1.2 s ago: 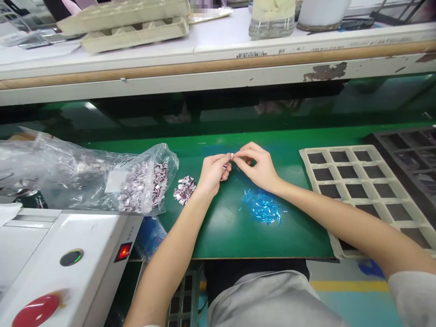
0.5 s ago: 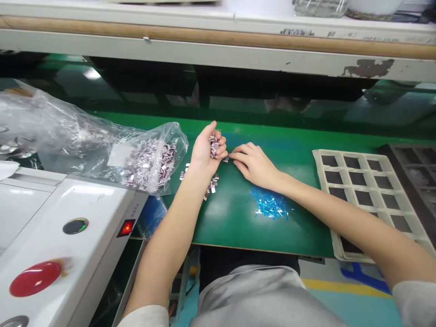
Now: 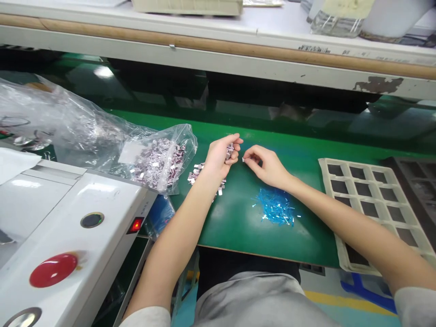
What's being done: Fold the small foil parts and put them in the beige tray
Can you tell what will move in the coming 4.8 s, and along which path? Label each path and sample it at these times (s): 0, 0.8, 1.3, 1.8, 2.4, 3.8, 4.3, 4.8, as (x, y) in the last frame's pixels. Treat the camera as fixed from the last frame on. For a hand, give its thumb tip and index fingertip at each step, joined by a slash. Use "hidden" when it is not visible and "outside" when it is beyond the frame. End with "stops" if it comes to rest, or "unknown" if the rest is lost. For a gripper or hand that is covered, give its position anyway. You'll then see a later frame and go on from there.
handful of folded foil parts: (230, 151) (243, 161) (231, 153) (237, 157) (420, 199) (385, 215) stops
small foil part: (243, 160) (255, 150) hidden hidden hidden hidden hidden hidden
left hand: (244, 131)/(239, 140) (257, 149)/(252, 155) (240, 136)/(239, 144) (252, 139)/(245, 153) outside/(409, 207) (416, 211)/(418, 182) (345, 156)/(343, 146) (257, 226)/(258, 198)
right hand: (246, 160)/(244, 162) (260, 155)/(257, 157) (252, 167)/(250, 170) (347, 221)/(333, 221) (335, 253)/(338, 257) (334, 252)/(339, 258) (355, 260)/(360, 267) (289, 210)/(276, 187)

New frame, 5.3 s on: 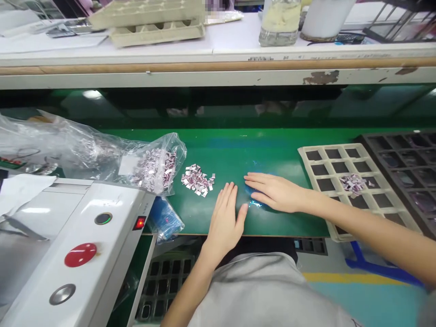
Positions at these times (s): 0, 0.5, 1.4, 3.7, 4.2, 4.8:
pile of blue film scraps: (255, 195) (265, 195) (262, 194) hidden hidden hidden
left hand: (245, 207)/(240, 183) (271, 201)/(266, 179) (265, 171)/(267, 159) unknown
right hand: (252, 197)/(243, 185) (252, 170)/(241, 161) (272, 167)/(267, 159) (250, 206)/(252, 194) unknown

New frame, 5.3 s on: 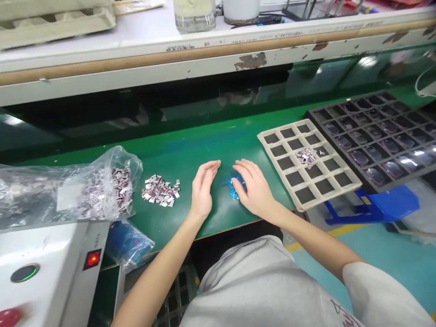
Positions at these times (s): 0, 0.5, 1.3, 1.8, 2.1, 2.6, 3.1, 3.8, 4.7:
small foil part: hidden hidden hidden hidden hidden (179, 159) (170, 149) (180, 149) (187, 153)
left hand: (210, 170)/(217, 164) (212, 170)/(219, 162) (196, 167)/(198, 169) (197, 182)/(198, 175) (178, 179)/(177, 182) (182, 159)/(178, 161) (171, 147)/(168, 149) (182, 150)/(182, 152) (188, 152)/(187, 154)
right hand: (233, 180)/(230, 168) (244, 177)/(239, 160) (237, 172)/(231, 164) (227, 167)/(233, 169) (205, 153)/(205, 155) (203, 133)/(199, 135) (187, 139)/(184, 139) (182, 145)/(183, 148) (185, 151)/(180, 147)

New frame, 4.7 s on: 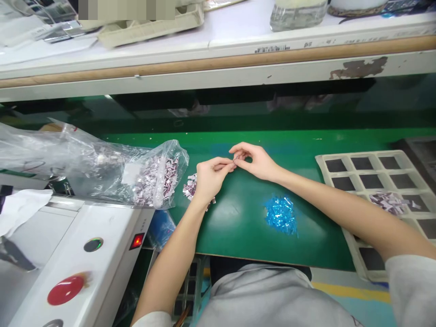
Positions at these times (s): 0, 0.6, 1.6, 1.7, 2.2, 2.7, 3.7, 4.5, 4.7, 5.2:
pile of purple and silver foil parts: (196, 189) (204, 192) (207, 169) stops
small foil part: (235, 163) (237, 174) stops
small foil part: hidden hidden hidden hidden hidden (216, 153) (229, 158) (235, 168) stops
left hand: (236, 162)/(234, 163) (224, 193)/(206, 168) (222, 160)/(217, 154) (220, 166)/(214, 159) (187, 182)/(194, 180) (217, 153)/(216, 153) (229, 158)/(229, 158) (219, 166)/(220, 165) (219, 165)/(221, 167) (222, 160)/(222, 158)
right hand: (234, 161)/(231, 155) (239, 173)/(235, 167) (247, 150)/(244, 147) (241, 148)/(239, 145) (236, 146)/(233, 145) (236, 144)/(235, 146) (231, 155)/(231, 158) (236, 162)/(232, 156) (240, 148)/(234, 145) (237, 148)/(234, 145)

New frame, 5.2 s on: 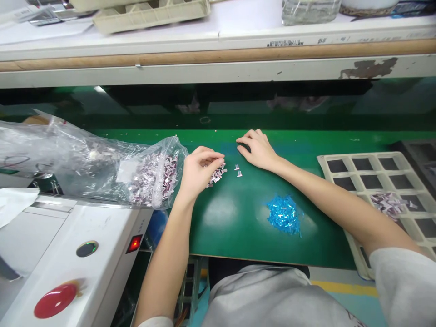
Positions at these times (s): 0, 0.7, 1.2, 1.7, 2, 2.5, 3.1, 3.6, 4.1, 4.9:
small foil part: (223, 158) (222, 157) (225, 155) (226, 156) (230, 162) (230, 162) (235, 161) (239, 165) (243, 169) (243, 169)
left hand: (225, 159)/(225, 157) (227, 155)/(223, 155) (229, 154)/(224, 155) (231, 160)/(222, 155) (230, 166)/(231, 161) (230, 166)/(232, 161) (232, 168)/(230, 153) (231, 173)/(231, 170) (222, 175)/(224, 174) (227, 171)/(225, 174)
right hand: (239, 147)/(235, 144) (239, 145)/(234, 143) (239, 143)/(236, 144) (234, 149)/(234, 151) (233, 158)/(233, 161) (234, 158)/(233, 163) (234, 164)/(227, 161) (242, 168)/(244, 163) (310, 189)/(308, 179) (333, 191)/(316, 181)

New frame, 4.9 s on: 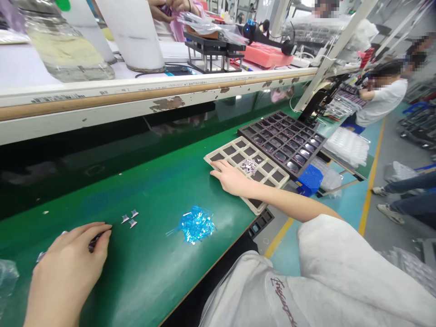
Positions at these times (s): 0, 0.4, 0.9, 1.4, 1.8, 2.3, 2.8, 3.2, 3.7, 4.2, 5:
small foil part: hidden hidden hidden (92, 222) (69, 216) (70, 211) (60, 210) (78, 208) (99, 201) (98, 201) (108, 197)
long blue film strip: hidden hidden (152, 167) (118, 185) (110, 185) (109, 187) (111, 190) (108, 191) (118, 184) (144, 171) (147, 169)
left hand: (106, 229)/(111, 232) (107, 228)/(112, 230) (104, 229)/(117, 223) (94, 220)/(94, 219) (73, 214)/(67, 213) (72, 205)/(66, 210) (66, 204)/(60, 210) (81, 206)/(76, 209) (96, 211)/(108, 209) (98, 211)/(109, 209) (102, 214)/(117, 207)
right hand: (223, 176)/(211, 176) (220, 172)/(211, 170) (147, 175)/(140, 178) (106, 189)/(106, 190) (107, 190)/(105, 191) (109, 184)/(102, 190) (107, 190)/(105, 192) (107, 191)/(106, 195) (107, 190)/(105, 195) (107, 191)/(106, 196) (110, 189)/(110, 195)

